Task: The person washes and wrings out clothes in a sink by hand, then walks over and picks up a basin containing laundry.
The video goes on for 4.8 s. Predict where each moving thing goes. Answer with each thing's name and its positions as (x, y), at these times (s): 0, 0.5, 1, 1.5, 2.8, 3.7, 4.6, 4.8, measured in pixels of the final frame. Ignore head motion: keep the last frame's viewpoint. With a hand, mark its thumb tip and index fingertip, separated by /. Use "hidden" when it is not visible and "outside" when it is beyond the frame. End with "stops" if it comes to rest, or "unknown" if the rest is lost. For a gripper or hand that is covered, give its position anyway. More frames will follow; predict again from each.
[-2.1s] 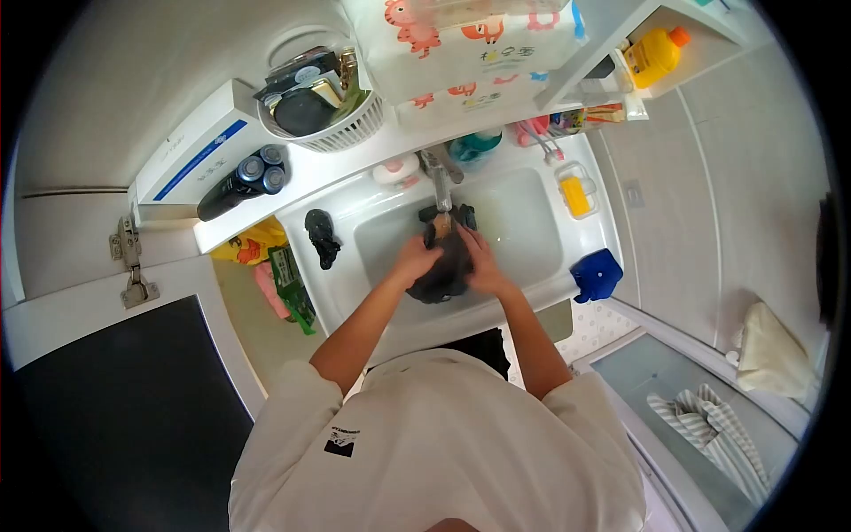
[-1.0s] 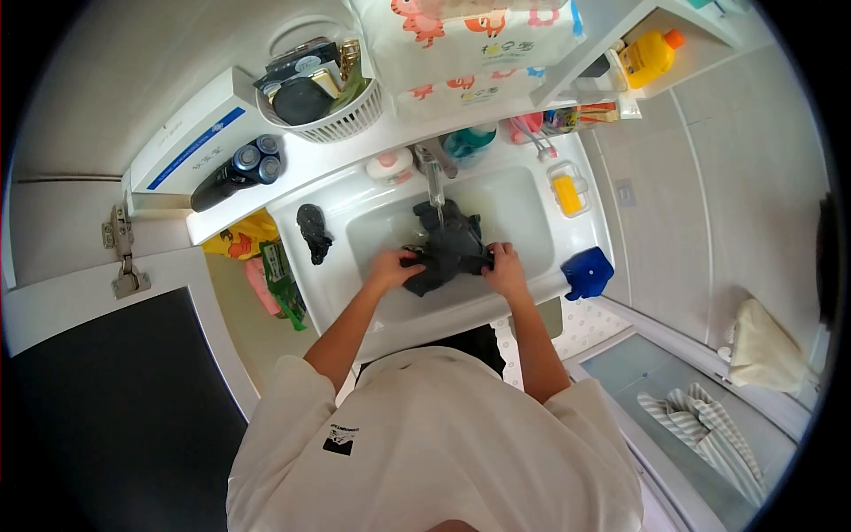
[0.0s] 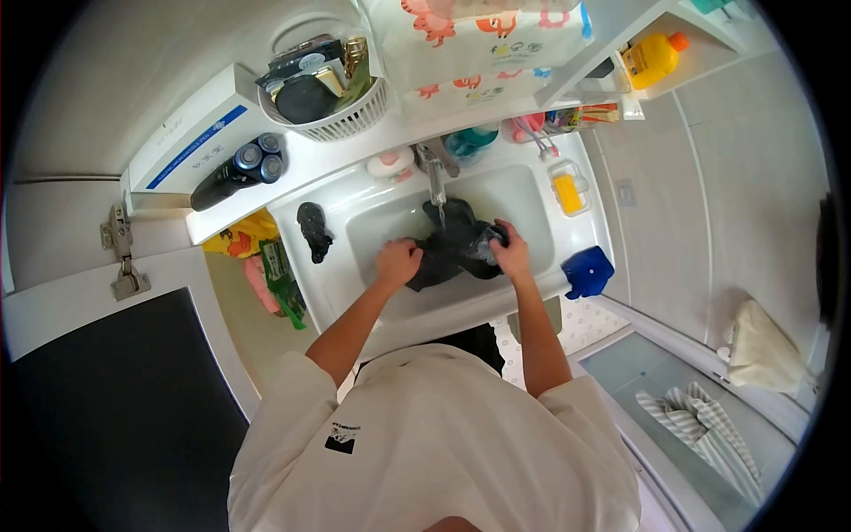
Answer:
dark grey underwear: (452, 246) (443, 247) (445, 254) (469, 249) (438, 250) (447, 252) (435, 258) (438, 260)
left hand: (419, 253)/(415, 249) (415, 270)/(403, 248) (415, 246)/(413, 248) (440, 258)/(430, 225) (417, 241)/(443, 241) (458, 216)/(438, 212) (437, 242)/(427, 228) (437, 250)/(428, 235)
right hand: (493, 241)/(497, 219) (462, 257)/(474, 245) (478, 232)/(480, 234) (499, 236)/(497, 228) (485, 224)/(472, 233) (475, 222)/(453, 220) (452, 230)/(458, 221) (448, 223)/(457, 220)

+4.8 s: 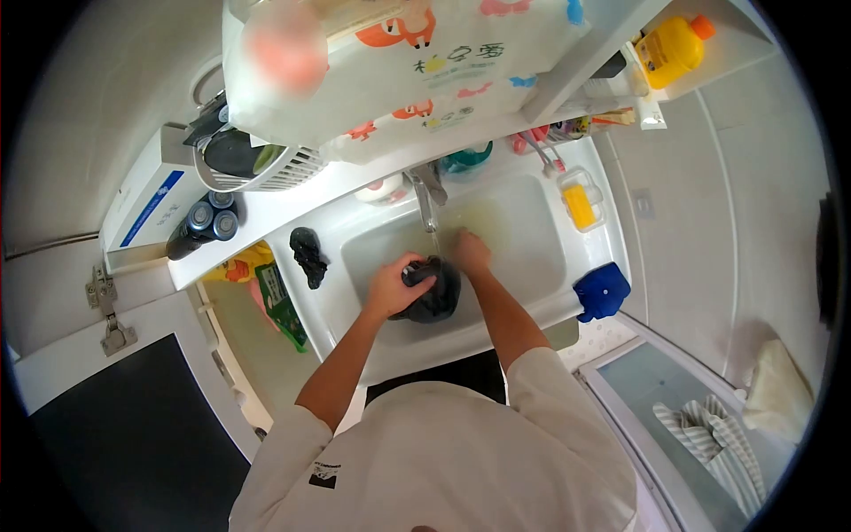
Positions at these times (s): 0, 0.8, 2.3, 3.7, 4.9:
dark grey underwear: (433, 290) (435, 293) (442, 277) (436, 276) (443, 275)
left hand: (432, 279)/(422, 262) (436, 284)/(425, 266) (433, 250)/(425, 242) (419, 266)/(423, 258) (421, 265)/(425, 245)
right hand: (450, 242)/(460, 238) (455, 241)/(463, 237) (472, 252)/(450, 250) (463, 245)/(445, 237) (471, 245)/(465, 235)

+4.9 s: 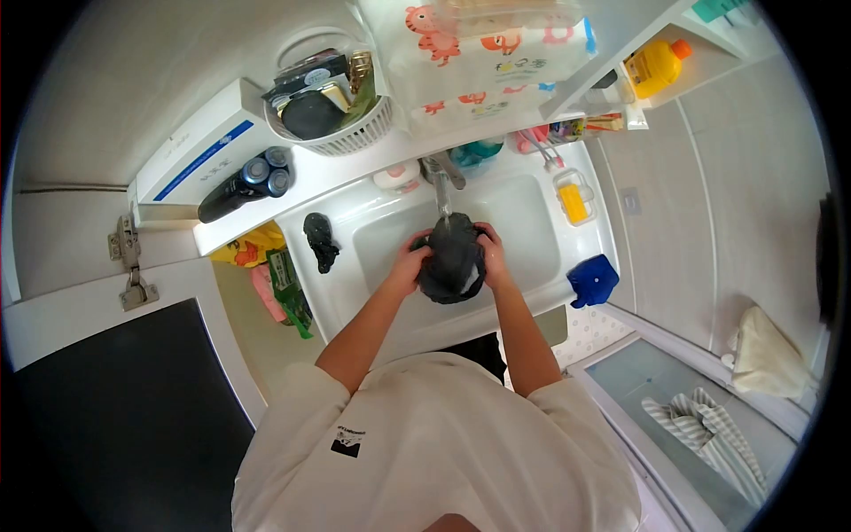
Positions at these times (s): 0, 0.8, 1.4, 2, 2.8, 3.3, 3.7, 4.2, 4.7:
left hand: (431, 249)/(434, 232) (457, 222)/(458, 226) (421, 216)/(434, 212) (433, 217)/(439, 226) (433, 221)/(431, 233) (442, 223)/(440, 236) (441, 232)/(437, 223) (440, 243)/(436, 214) (428, 245)/(426, 223)
right hand: (477, 232)/(471, 224) (447, 266)/(455, 241) (461, 232)/(461, 228) (451, 244)/(473, 205) (450, 250)/(471, 219) (436, 262)/(457, 228) (443, 266)/(460, 227) (456, 262)/(467, 226) (456, 250)/(458, 242)

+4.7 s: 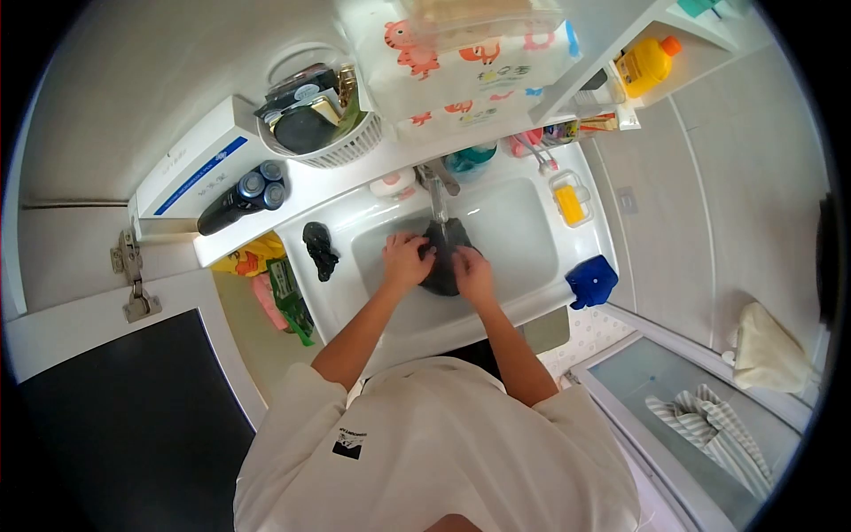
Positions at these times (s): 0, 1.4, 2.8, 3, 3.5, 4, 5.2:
dark grey underwear: (445, 257) (440, 255) (440, 264) (446, 253) (462, 248) (452, 247) (439, 237)
left hand: (426, 251)/(423, 229) (418, 249)/(407, 233) (394, 249)/(405, 246) (392, 256)/(396, 247) (416, 276)/(424, 272) (421, 260)/(420, 251) (441, 230)/(435, 247)
right hand: (453, 256)/(455, 247) (461, 255)/(461, 250) (479, 268)/(486, 249) (492, 265)/(503, 231) (509, 250)/(522, 222) (481, 256)/(480, 244) (442, 223)/(444, 237)

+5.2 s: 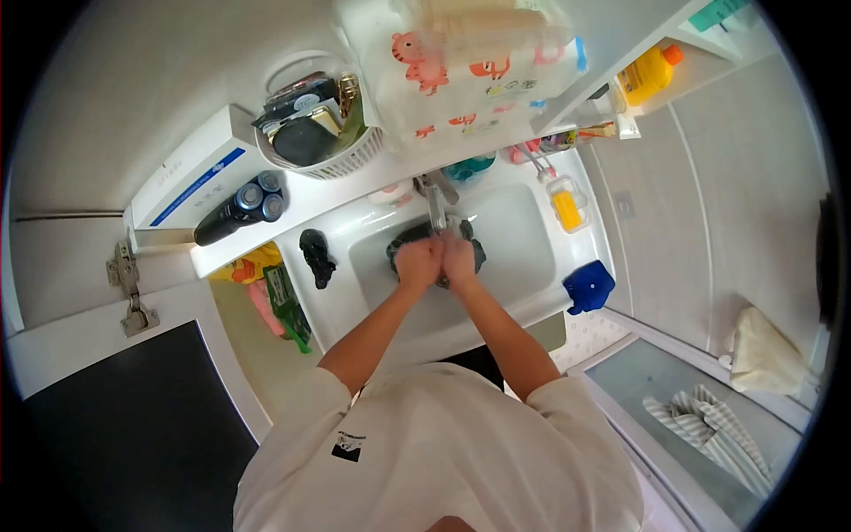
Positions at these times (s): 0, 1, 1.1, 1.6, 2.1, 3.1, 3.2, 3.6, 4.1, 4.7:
dark grey underwear: (437, 245) (437, 260) (438, 259) (417, 245) (432, 262) (437, 260) (439, 259) (424, 253) (434, 259) (429, 271)
left hand: (439, 238)/(433, 254) (440, 239)/(431, 255) (438, 242)/(428, 259) (451, 246)/(442, 257) (429, 230)/(426, 235) (433, 236)/(431, 246) (432, 234)/(427, 244) (431, 239)/(435, 247) (443, 255)/(448, 271) (421, 275)/(423, 267)
right hand: (440, 231)/(442, 244) (448, 243)/(449, 243) (450, 242)/(448, 244) (450, 225)/(443, 244) (445, 240)/(439, 254) (452, 234)/(439, 243) (457, 225)/(447, 238) (444, 251)/(433, 258) (462, 246)/(471, 225) (451, 262)/(453, 246)

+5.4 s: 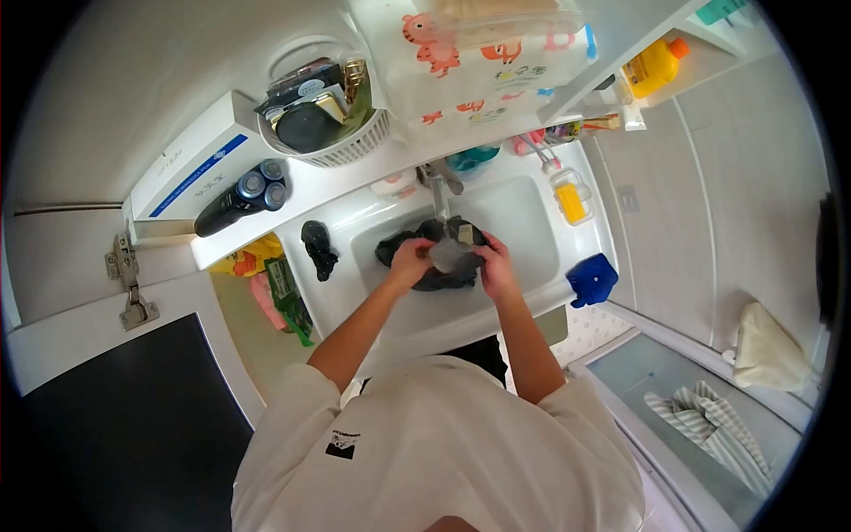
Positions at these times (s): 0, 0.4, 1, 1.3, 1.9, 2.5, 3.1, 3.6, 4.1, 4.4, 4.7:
left hand: (434, 254)/(434, 247) (446, 246)/(455, 248) (426, 237)/(444, 242) (434, 244)/(445, 242) (436, 270)/(444, 266) (458, 274)/(467, 260) (421, 243)/(446, 251) (449, 230)/(451, 233) (452, 268)/(444, 252) (430, 261)/(419, 246) (385, 258)/(365, 257)
right hand: (475, 247)/(472, 230) (445, 275)/(440, 251) (471, 263)/(474, 238) (474, 268)/(469, 244) (469, 280)/(472, 261) (459, 247)/(458, 233) (458, 267)/(460, 258) (473, 296)/(472, 287) (472, 271)/(470, 232) (476, 262)/(478, 241) (457, 277)/(458, 258)

